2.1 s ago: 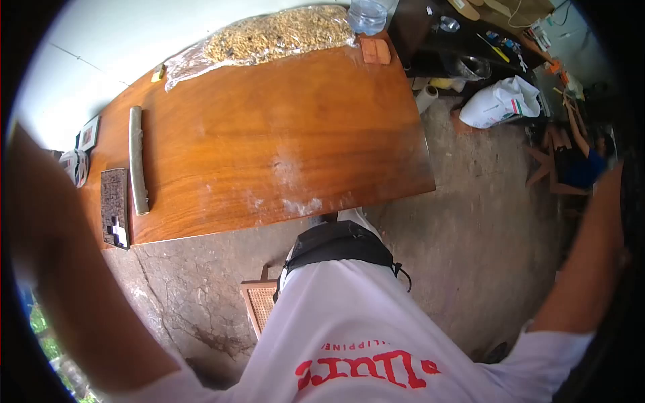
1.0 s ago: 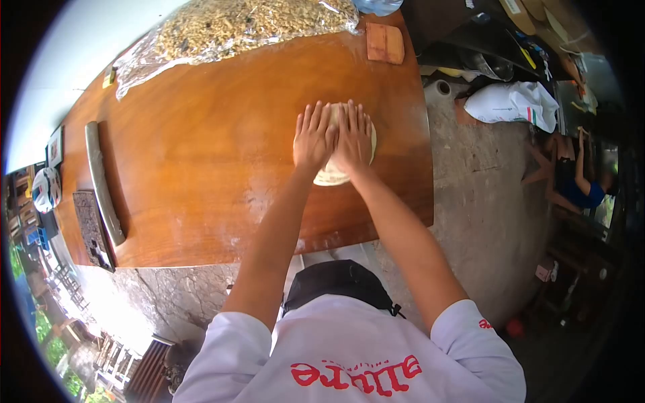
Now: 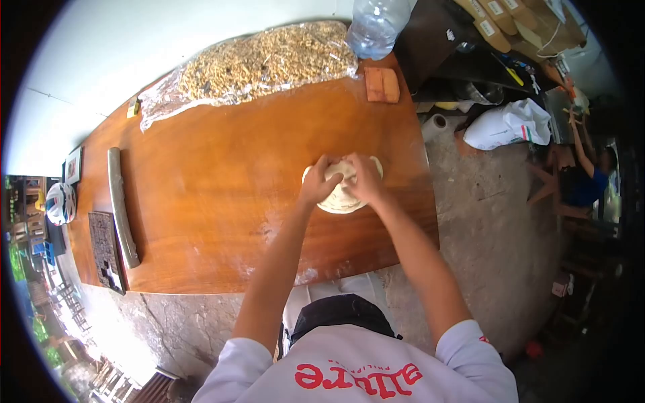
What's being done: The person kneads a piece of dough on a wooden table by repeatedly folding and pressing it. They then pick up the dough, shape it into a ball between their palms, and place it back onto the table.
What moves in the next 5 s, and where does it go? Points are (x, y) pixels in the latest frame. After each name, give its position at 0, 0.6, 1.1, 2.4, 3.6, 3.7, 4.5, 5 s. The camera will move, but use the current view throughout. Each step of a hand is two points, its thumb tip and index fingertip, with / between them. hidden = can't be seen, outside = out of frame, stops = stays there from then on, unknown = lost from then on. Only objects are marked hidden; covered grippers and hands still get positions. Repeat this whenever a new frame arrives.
pale lump of dough: (343, 186) (340, 163) (347, 182) (339, 218) (335, 177) (338, 179) (345, 222) (340, 171)
left hand: (344, 173)/(336, 161) (334, 145)/(333, 134) (338, 163)/(330, 166) (334, 201)/(334, 190) (325, 153)/(321, 148) (326, 159)/(318, 162) (337, 210)/(326, 190) (328, 137)/(323, 123)
right hand: (341, 183)/(342, 161) (332, 138)/(332, 130) (342, 152)/(343, 161) (337, 200)/(335, 183) (330, 149)/(330, 134) (330, 146)/(330, 137) (338, 205)/(338, 192) (338, 137)/(339, 138)

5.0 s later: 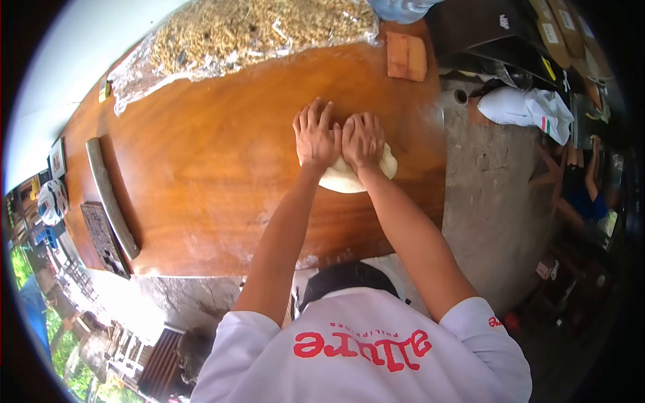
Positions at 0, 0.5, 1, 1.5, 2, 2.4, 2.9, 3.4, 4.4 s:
pale lump of dough: (348, 163) (357, 215) (342, 161) (337, 206) (351, 215) (350, 181) (354, 170) (337, 214) (342, 164)
left hand: (336, 125)/(330, 106) (337, 207)/(336, 198) (320, 134)/(314, 132) (321, 178)/(308, 168) (328, 193)/(327, 186) (323, 154)/(313, 137) (341, 164)/(329, 154) (314, 188)/(309, 174) (309, 155)/(299, 137)
right hand: (348, 124)/(349, 123) (342, 205)/(345, 196) (330, 120)/(333, 120) (349, 195)/(351, 185) (334, 207)/(335, 192) (338, 140)/(347, 124) (352, 101)/(345, 99) (343, 220)/(345, 207) (310, 147)/(311, 125)

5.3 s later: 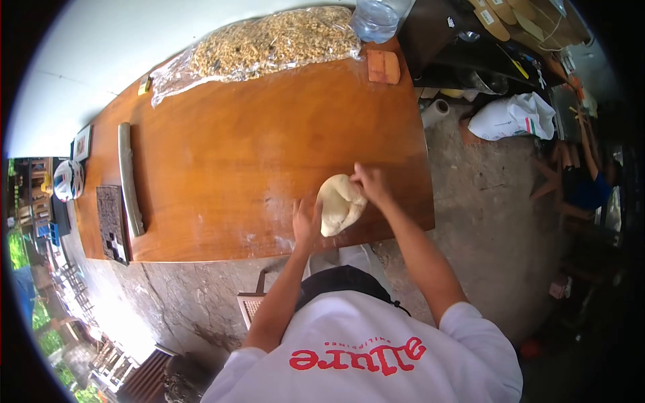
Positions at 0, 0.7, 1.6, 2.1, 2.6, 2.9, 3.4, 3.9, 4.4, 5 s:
pale lump of dough: (341, 205) (348, 187) (337, 176) (330, 203) (338, 150) (337, 123) (346, 173) (349, 172) (341, 124) (340, 161)
left hand: (322, 201)/(312, 194) (338, 172)/(334, 155) (320, 152)/(313, 149) (333, 208)/(332, 193) (330, 125)/(327, 123) (320, 90)/(318, 94) (335, 181)/(329, 166) (344, 176)/(341, 158) (331, 103)/(326, 91) (344, 160)/(320, 163)
right hand: (352, 172)/(350, 181) (339, 173)/(341, 157) (327, 183)/(339, 161) (333, 208)/(335, 192) (339, 128)/(341, 117) (345, 85)/(349, 76) (340, 171)/(342, 159) (343, 175)/(346, 158) (341, 96)/(343, 87) (347, 144)/(348, 130)

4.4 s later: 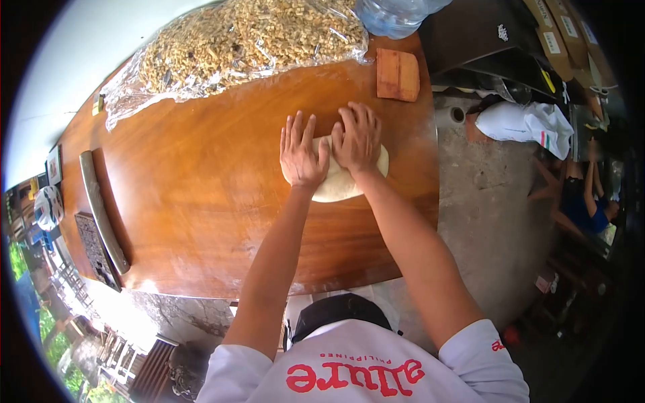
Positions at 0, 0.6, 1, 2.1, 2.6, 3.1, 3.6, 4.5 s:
pale lump of dough: (336, 169) (333, 217) (326, 244) (330, 181) (315, 261) (325, 276) (332, 214) (322, 268)
left hand: (323, 139)/(316, 118) (338, 217)/(308, 211) (299, 236)/(287, 218) (313, 160)/(303, 161) (287, 248)/(288, 243) (318, 267)/(316, 251) (325, 185)/(325, 166) (295, 262)/(296, 247)
right hand: (337, 127)/(341, 112) (343, 202)/(345, 186) (316, 239)/(320, 224) (308, 102)/(307, 108) (327, 263)/(332, 251) (329, 272)/(333, 257) (337, 172)/(339, 154) (317, 281)/(331, 260)

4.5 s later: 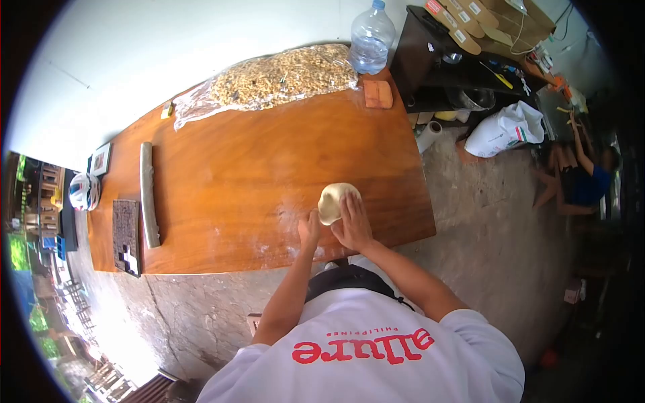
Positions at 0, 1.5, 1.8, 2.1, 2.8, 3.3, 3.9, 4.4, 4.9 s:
pale lump of dough: (339, 204) (337, 151) (341, 173) (343, 214) (348, 198) (354, 177) (348, 185) (344, 136) (343, 163)
left hand: (318, 205)/(319, 203) (328, 113)/(316, 103) (334, 144)/(331, 138) (350, 222)/(348, 204) (321, 194)/(343, 193) (331, 189)/(335, 191) (347, 188)/(347, 174) (326, 124)/(323, 120) (317, 163)/(314, 160)
right hand: (336, 220)/(345, 192) (340, 116)/(342, 109) (338, 143)/(337, 134) (354, 215)/(351, 201) (349, 188)/(352, 174) (362, 166)/(366, 150) (347, 188)/(353, 181) (329, 115)/(332, 107) (347, 172)/(347, 155)

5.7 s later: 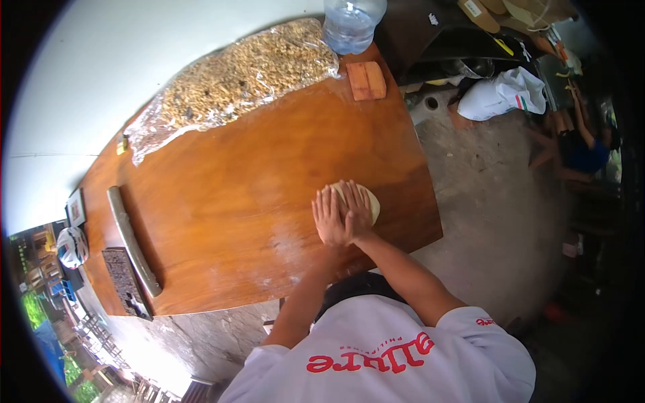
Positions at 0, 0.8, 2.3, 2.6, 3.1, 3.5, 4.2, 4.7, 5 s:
pale lump of dough: (352, 207) (342, 183) (346, 172) (352, 169) (344, 246) (351, 234) (333, 160) (329, 211) (341, 243)
left hand: (350, 209)/(332, 187) (326, 184)/(322, 187) (325, 128)/(313, 113) (335, 143)/(329, 132) (328, 223)/(329, 214) (344, 236)/(339, 219) (313, 120)/(304, 111) (313, 213)/(310, 210) (328, 216)/(325, 211)
right hand: (335, 210)/(335, 189) (360, 148)/(359, 137) (340, 132)/(342, 120) (347, 114)/(342, 112) (345, 237)/(342, 226) (353, 238)/(353, 219) (328, 112)/(329, 103) (338, 200)/(339, 183) (343, 256)/(341, 239)

